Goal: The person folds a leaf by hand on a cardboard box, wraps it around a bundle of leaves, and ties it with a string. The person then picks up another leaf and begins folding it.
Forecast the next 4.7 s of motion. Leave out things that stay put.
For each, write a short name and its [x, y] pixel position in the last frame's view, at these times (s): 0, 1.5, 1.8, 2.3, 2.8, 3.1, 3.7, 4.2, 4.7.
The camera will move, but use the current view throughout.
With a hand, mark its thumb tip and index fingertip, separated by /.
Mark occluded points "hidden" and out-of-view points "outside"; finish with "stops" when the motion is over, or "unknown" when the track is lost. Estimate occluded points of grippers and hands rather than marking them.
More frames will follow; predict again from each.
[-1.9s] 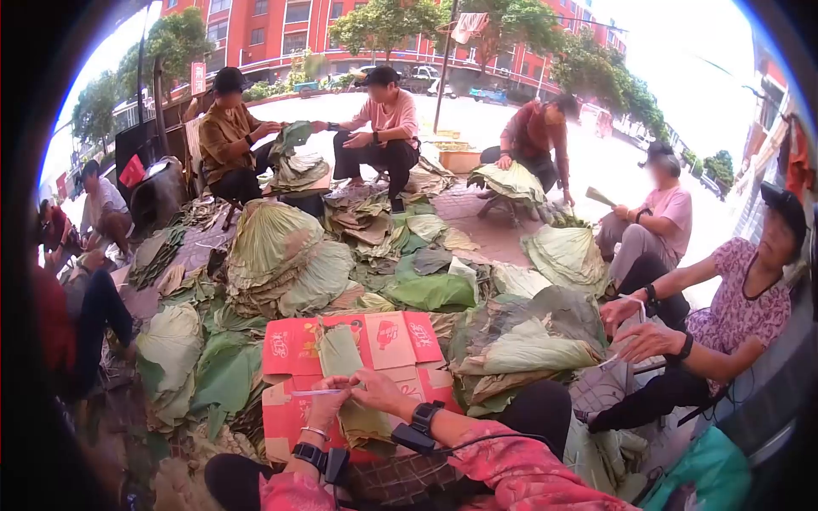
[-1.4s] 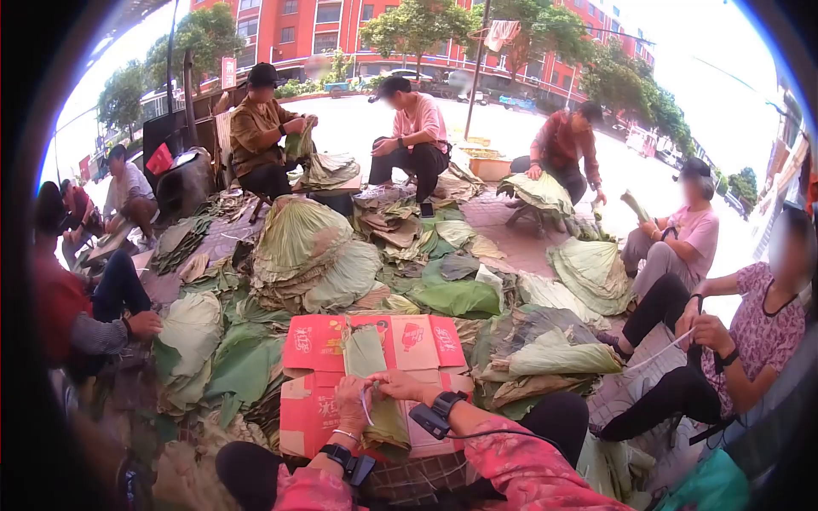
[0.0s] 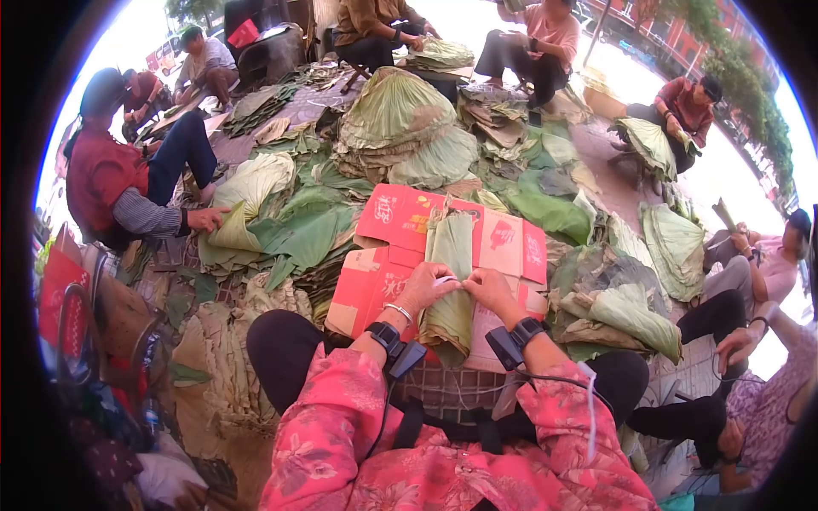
left hand: [455, 285]/[453, 283] [448, 283]/[450, 277] [449, 281]/[449, 277] [454, 285]/[445, 282] [450, 292]/[445, 286] [441, 292]/[435, 289] [460, 244]/[461, 224] [461, 250]/[460, 229] [486, 272]/[482, 249]
right hand: [465, 283]/[471, 285] [455, 287]/[455, 283] [453, 287]/[457, 286] [457, 287]/[457, 284] [467, 292]/[470, 288] [474, 294]/[477, 294] [437, 286]/[459, 256] [433, 296]/[449, 264] [428, 312]/[438, 279]

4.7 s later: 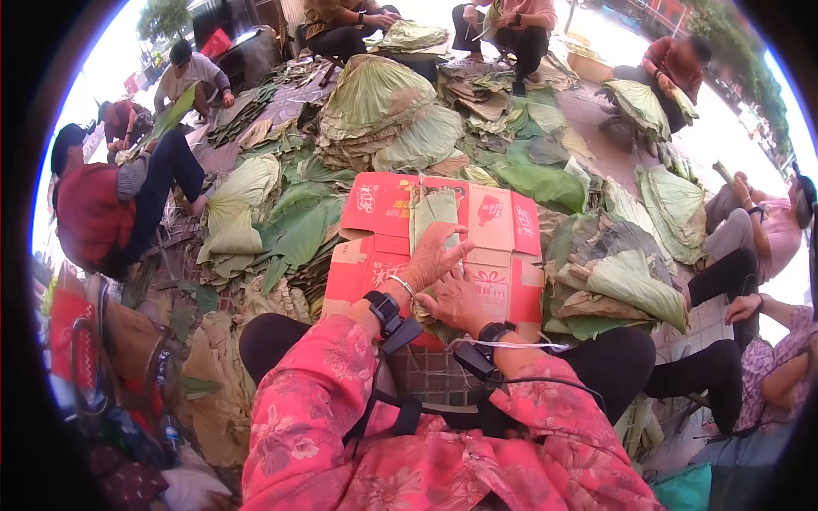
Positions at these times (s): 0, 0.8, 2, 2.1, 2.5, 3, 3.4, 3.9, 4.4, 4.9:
rolled lotus leaf bundle: [435, 262] [449, 268] [726, 372] [688, 398] [635, 428] [649, 428] [649, 428] hidden hidden hidden
white tying string: hidden [435, 271] [703, 356] [672, 391] [633, 407] [635, 411] hidden hidden hidden hidden
white tying string: [518, 345] [521, 342] [487, 391] [484, 386] [503, 376] [491, 373] [496, 375] hidden hidden hidden
stack of green and brown lotus leaves: [630, 286] [630, 286] [630, 286] [630, 286] [630, 286] [633, 281] [663, 182] [442, 232] [448, 237] [430, 238]
left hand: [471, 252]/[466, 228] [501, 353]/[501, 344] [468, 395]/[464, 392] [460, 387]/[456, 383] [445, 379]/[440, 375] [448, 383]/[448, 371] [478, 373]/[481, 361] [434, 284]/[429, 278] [420, 273]/[385, 250] [363, 268]/[380, 270]
right hand: [418, 298]/[425, 263] [440, 283]/[468, 270] [701, 363]/[702, 353] [669, 397]/[671, 389] [638, 402]/[664, 397] [674, 323]/[682, 310] [707, 194]/[713, 184] [454, 304]/[448, 286] [432, 318]/[433, 284] [466, 278]/[491, 259]

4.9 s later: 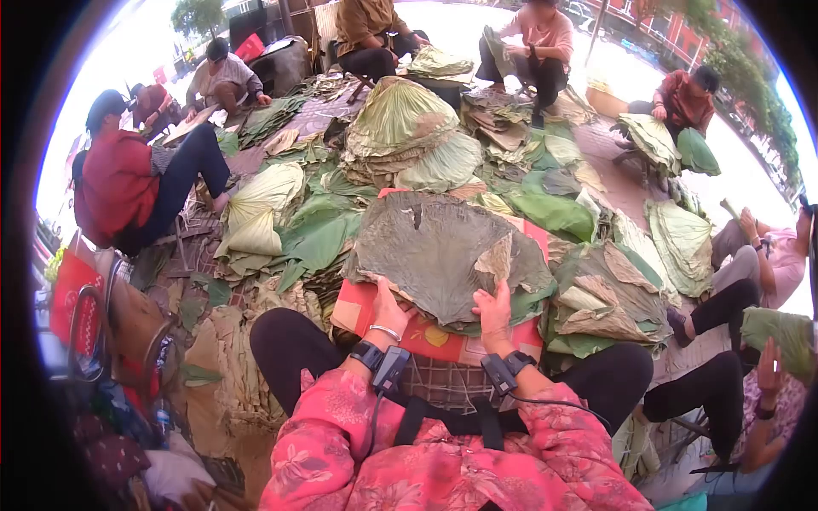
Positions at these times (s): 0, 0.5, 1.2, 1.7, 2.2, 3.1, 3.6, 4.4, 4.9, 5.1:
stack of green and brown lotus leaves: [445, 255] [450, 251] [456, 256] [452, 260] [452, 258] [457, 256] [447, 256] [450, 265] [420, 245] [412, 248]
left hand: [380, 276]/[396, 280] [462, 321]/[458, 289] [467, 320]/[459, 294] [448, 285]/[444, 285] [443, 281]/[442, 278] [450, 286]/[447, 282] [449, 283]/[444, 273] [444, 283]/[440, 277] [437, 313]/[442, 295] [440, 312]/[445, 293]
right hand: [476, 294]/[501, 278] [486, 292]/[508, 279] [428, 315]/[426, 299] [498, 274]/[506, 272] [502, 261]/[506, 264] [458, 279]/[462, 269] [517, 264]/[516, 270] [522, 313]/[530, 315] [422, 295]/[427, 285] [416, 310]/[419, 286]

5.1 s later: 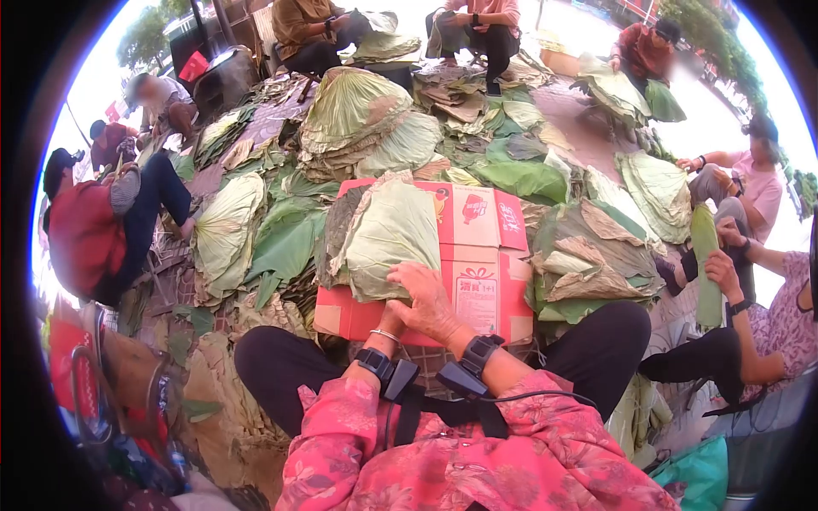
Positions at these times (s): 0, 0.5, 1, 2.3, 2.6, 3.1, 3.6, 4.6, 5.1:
stack of green and brown lotus leaves: [381, 239] [424, 243] [438, 252] [419, 250] [401, 251] [397, 252] [397, 246] [392, 244] [399, 238]
left hand: [422, 299]/[423, 279] [470, 302]/[474, 270] [484, 289]/[471, 251] [438, 238]/[459, 245] [414, 259]/[421, 254] [417, 269]/[417, 259] [391, 270]/[389, 257] [367, 287]/[355, 271] [345, 253]/[342, 257]
right hand: [394, 305]/[392, 279] [490, 284]/[488, 277] [502, 301]/[505, 291] [477, 271]/[476, 251] [425, 288]/[436, 261] [430, 247]/[441, 221] [403, 267]/[413, 238] [392, 282]/[396, 249] [391, 282]/[397, 249]

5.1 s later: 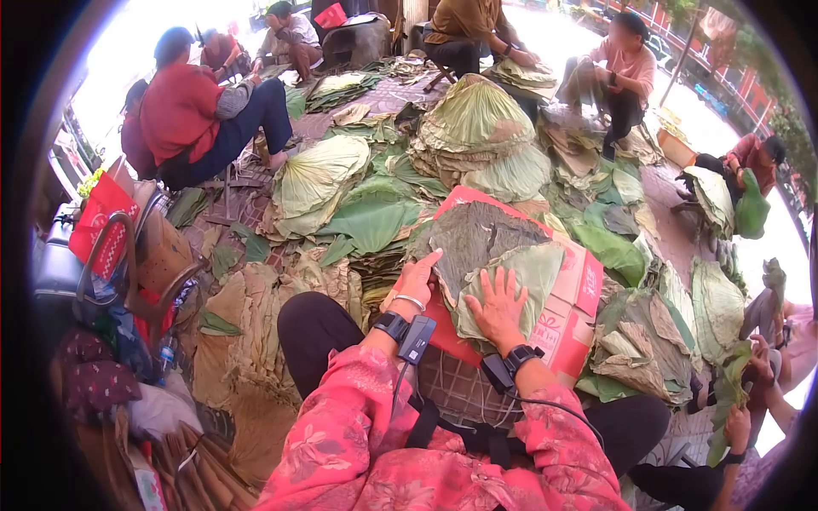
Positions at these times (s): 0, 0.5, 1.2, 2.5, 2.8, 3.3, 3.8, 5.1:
stack of green and brown lotus leaves: [492, 262] [506, 271] [508, 270] [508, 279] [506, 278] [524, 277] [531, 282] [534, 280]
left hand: [437, 254]/[432, 256] [484, 298]/[499, 281] [496, 299]/[490, 274] [467, 287]/[463, 267] [469, 296]/[466, 284] [522, 290]/[522, 296] [537, 290]/[542, 267] [551, 288]/[558, 270]
right hand: [469, 298]/[486, 271] [479, 304]/[487, 282] [477, 304]/[487, 273] [489, 297]/[499, 276] [493, 301]/[498, 282] [523, 303]/[515, 296] [540, 311]/[532, 302] [509, 317]/[537, 297]

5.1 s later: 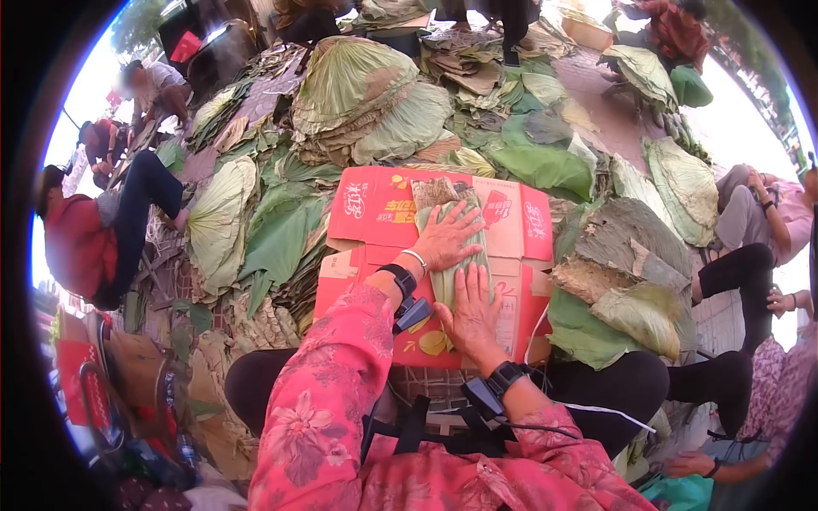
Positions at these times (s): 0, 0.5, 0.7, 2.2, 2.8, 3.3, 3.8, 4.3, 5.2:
white tying string: [534, 332] [534, 332] [534, 332] [508, 389] [483, 320] [463, 267] [383, 273] [375, 271] [387, 272]
stack of green and brown lotus leaves: [454, 249] [454, 260] [449, 268] [412, 290] [454, 303] [430, 278] [422, 282] stops
left hand: [478, 249]/[482, 223] [447, 290]/[440, 285] [456, 298]/[449, 295] [416, 331]/[421, 306] [437, 357]/[446, 323] [427, 308]/[414, 284] [387, 287]/[391, 270] [376, 276]/[386, 268] [419, 290]/[424, 289]
right hand: [439, 306]/[463, 271] [459, 295]/[467, 271] [462, 298]/[462, 277] [510, 379]/[504, 397] [456, 344]/[449, 325] [459, 281]/[462, 280] [409, 283]/[414, 291] [408, 285]/[412, 294] [385, 223]/[376, 212]

